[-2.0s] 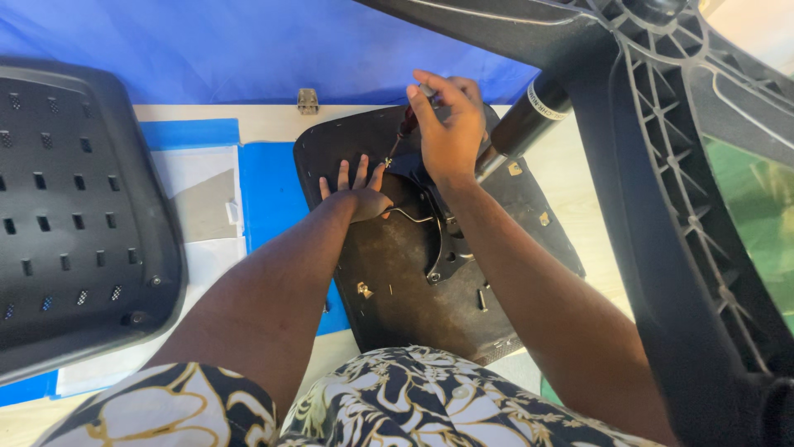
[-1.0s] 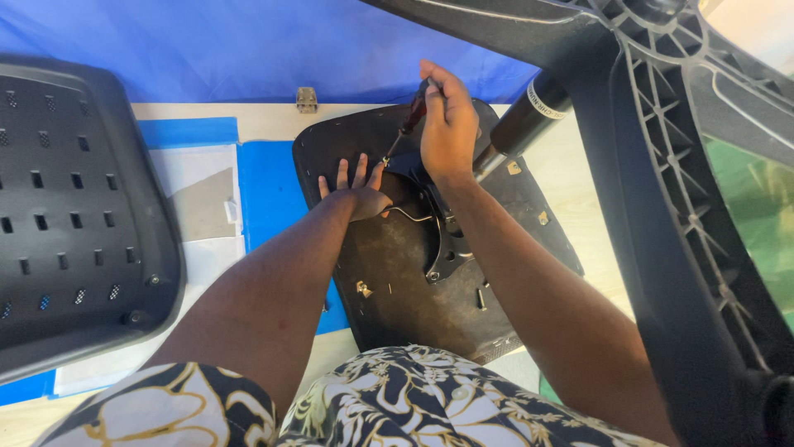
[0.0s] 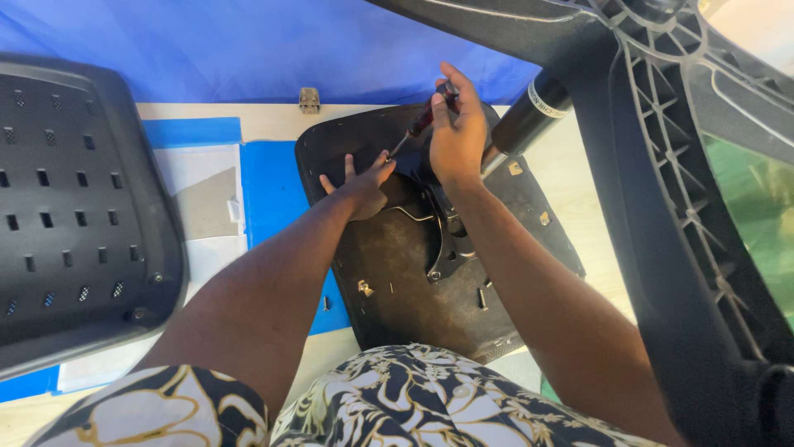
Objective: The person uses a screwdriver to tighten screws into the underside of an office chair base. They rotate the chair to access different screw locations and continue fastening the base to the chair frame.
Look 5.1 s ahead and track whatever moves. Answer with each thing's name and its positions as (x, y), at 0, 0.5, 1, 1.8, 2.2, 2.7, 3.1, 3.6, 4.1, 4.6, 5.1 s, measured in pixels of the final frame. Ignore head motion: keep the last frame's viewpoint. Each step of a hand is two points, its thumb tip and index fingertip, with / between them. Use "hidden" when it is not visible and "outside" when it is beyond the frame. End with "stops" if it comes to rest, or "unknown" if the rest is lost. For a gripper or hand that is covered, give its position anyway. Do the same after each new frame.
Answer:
red and black screwdriver: (422, 120) (427, 125) (448, 163) (477, 227) (491, 258) (509, 262) (625, 311) (650, 286) (641, 249) (594, 201) (496, 213)
black office chair with wheeled base: (440, 228) (440, 228) (443, 233) (434, 255) (399, 252) (376, 276) (384, 264) (382, 271) (375, 288) (362, 292) (360, 279)
left hand: (373, 203)/(394, 163) (381, 200)/(391, 166) (397, 202)/(390, 197) (432, 262)/(418, 267) (447, 281)/(432, 286) (453, 280)/(440, 279) (454, 279)/(438, 265) (453, 276)/(434, 269) (461, 292)/(427, 273) (453, 275)/(421, 225) (456, 262)/(388, 196)
right hand: (435, 97)/(442, 64) (448, 99)/(454, 71) (462, 138)/(481, 107) (496, 207)/(491, 190) (498, 240)/(502, 220) (521, 243)/(527, 230) (572, 285)/(717, 282) (605, 270)/(725, 246) (593, 241)/(692, 198) (567, 191)/(645, 124) (492, 203)/(496, 186)

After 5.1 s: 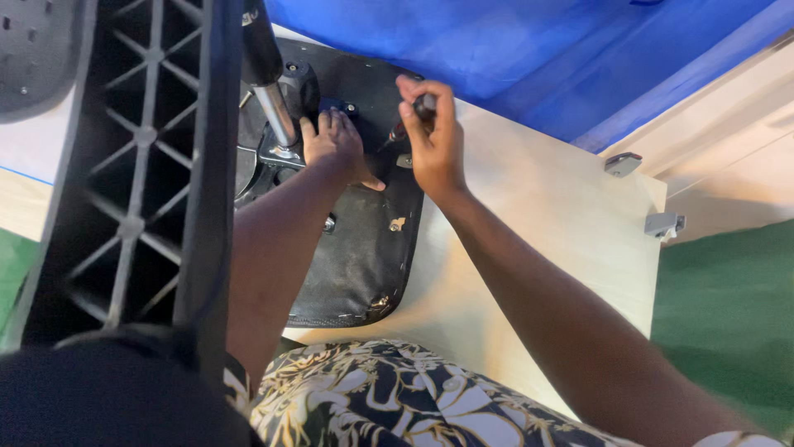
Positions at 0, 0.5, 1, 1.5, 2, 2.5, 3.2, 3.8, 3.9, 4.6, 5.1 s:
red and black screwdriver: (409, 120) (400, 101) (379, 86) (377, 87) (374, 78) (370, 80) (364, 79) (363, 91) (363, 92) (370, 77) (370, 74)
right hand: (408, 108)/(415, 93) (401, 82)/(416, 76) (386, 69)/(398, 62) (382, 64)/(394, 59) (394, 44)/(393, 14) (379, 61)/(380, 38) (372, 52)/(374, 16) (345, 64)/(394, 84) (343, 61)/(393, 91) (378, 76)/(369, 38) (376, 54)/(383, 23)

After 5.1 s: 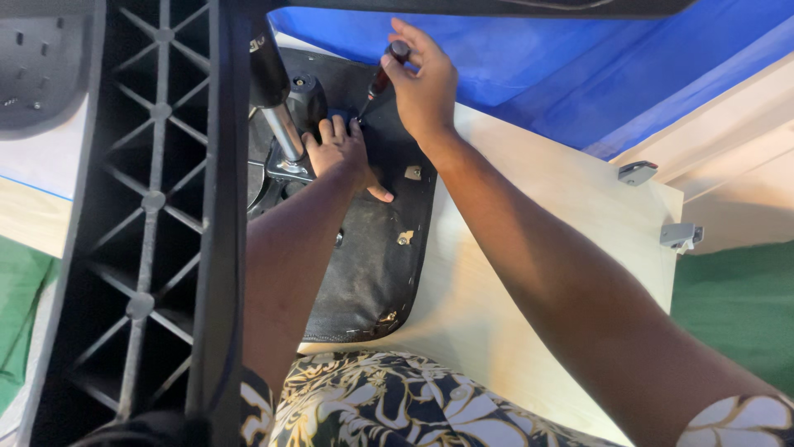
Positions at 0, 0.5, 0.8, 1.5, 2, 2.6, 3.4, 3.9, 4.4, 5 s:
red and black screwdriver: (382, 79) (383, 77) (384, 82) (382, 86) (381, 87) (382, 83) (392, 90) (407, 92) (436, 106) (439, 110)
left hand: (389, 207)/(349, 114) (388, 207)/(350, 113) (389, 208)/(350, 115) (389, 207)/(352, 114) (390, 207)/(352, 115) (390, 205)/(352, 116) (392, 205)/(348, 98) (392, 206)/(346, 100) (374, 148)/(337, 93) (353, 117)/(352, 116)
right hand: (388, 59)/(395, 26) (393, 46)/(401, 17) (387, 50)/(393, 30) (390, 64)/(400, 31) (391, 67)/(393, 35) (398, 59)/(389, 34) (399, 63)/(414, 42) (430, 59)/(427, 63) (462, 79)/(459, 82) (469, 85)/(467, 86)

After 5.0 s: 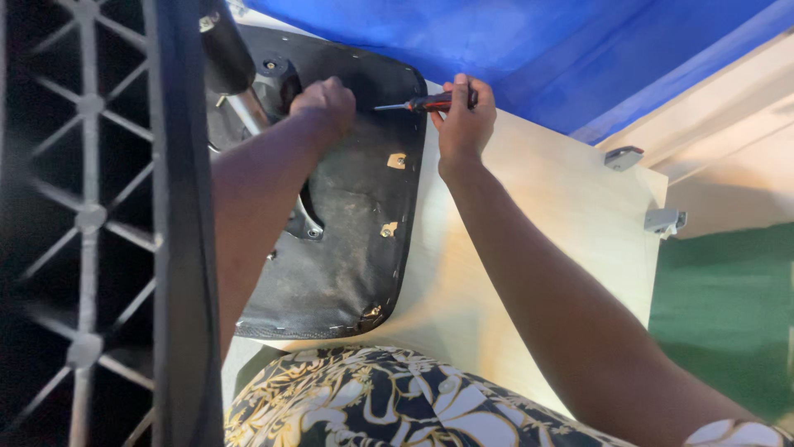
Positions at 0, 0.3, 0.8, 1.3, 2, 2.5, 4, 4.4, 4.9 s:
red and black screwdriver: (429, 103) (426, 103) (423, 101) (431, 104) (454, 163) (355, 218) (182, 325) stops
black office chair with wheeled base: (264, 174) (264, 174) (264, 174) (264, 174) (306, 215) (264, 260) (283, 247) stops
left hand: (341, 109)/(340, 108) (332, 92)/(335, 91) (326, 85)/(330, 82) (339, 95)/(337, 83) (354, 207)/(355, 198) (331, 246)/(325, 231) (197, 332)/(195, 321) (201, 332)/(197, 320) (215, 340)/(203, 318)
right hand: (461, 78)/(459, 78) (458, 78)/(454, 81) (458, 77)/(454, 79) (465, 80)/(463, 81) (487, 144)/(487, 147) (403, 186)/(414, 175) (185, 308)/(182, 283) (170, 310)/(178, 274) (167, 323)/(182, 295)

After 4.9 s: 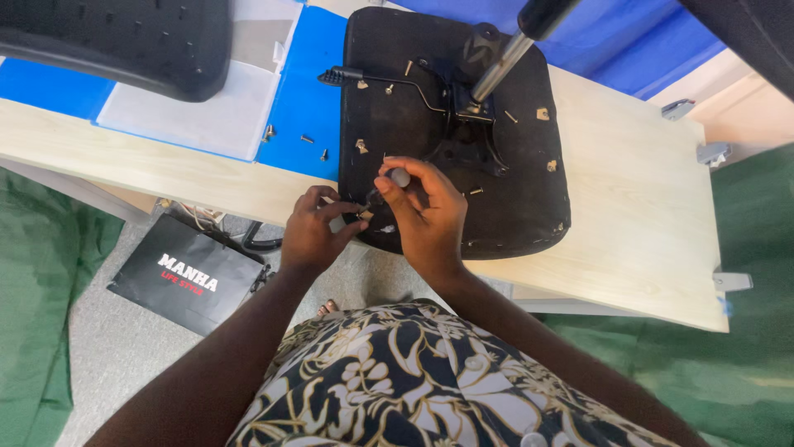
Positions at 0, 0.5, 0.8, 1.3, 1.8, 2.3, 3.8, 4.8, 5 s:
red and black screwdriver: (386, 189) (390, 185) (384, 192) (377, 206) (375, 196) (370, 185) (366, 186) (365, 177) (354, 175)
right hand: (381, 183)/(386, 162) (401, 166)/(394, 171) (400, 164)/(393, 173) (374, 187)/(377, 204) (379, 173)/(387, 196) (358, 165)/(371, 184) (376, 146)/(366, 169) (370, 137)/(367, 140) (349, 140)/(364, 144)

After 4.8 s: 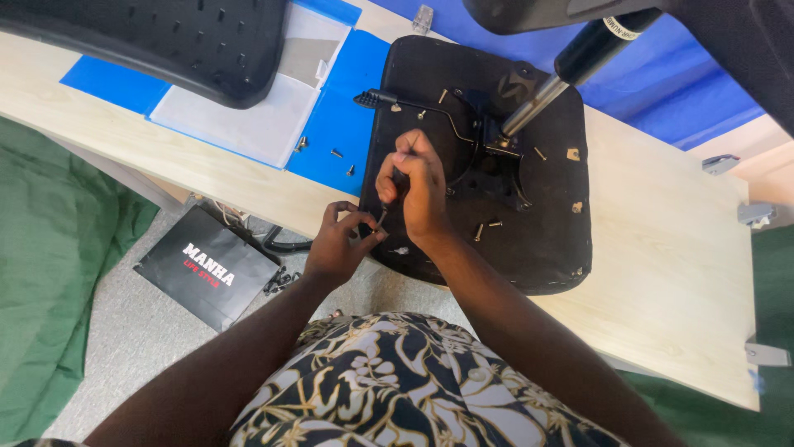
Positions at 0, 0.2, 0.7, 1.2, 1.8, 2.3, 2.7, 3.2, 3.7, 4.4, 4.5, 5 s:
red and black screwdriver: (393, 192) (384, 189) (393, 203) (395, 202) (401, 199) (394, 198) (391, 195) (380, 202) (375, 211) (383, 201) (390, 196) (384, 208)
right hand: (402, 156)/(399, 159) (383, 157)/(396, 162) (410, 171)/(395, 180) (404, 179)/(396, 196) (394, 194)/(416, 173) (393, 190)/(398, 165) (406, 182)/(400, 163) (383, 197)/(376, 178) (374, 205)/(370, 186) (387, 189)/(387, 168) (391, 187)/(394, 161) (382, 196)/(384, 178)

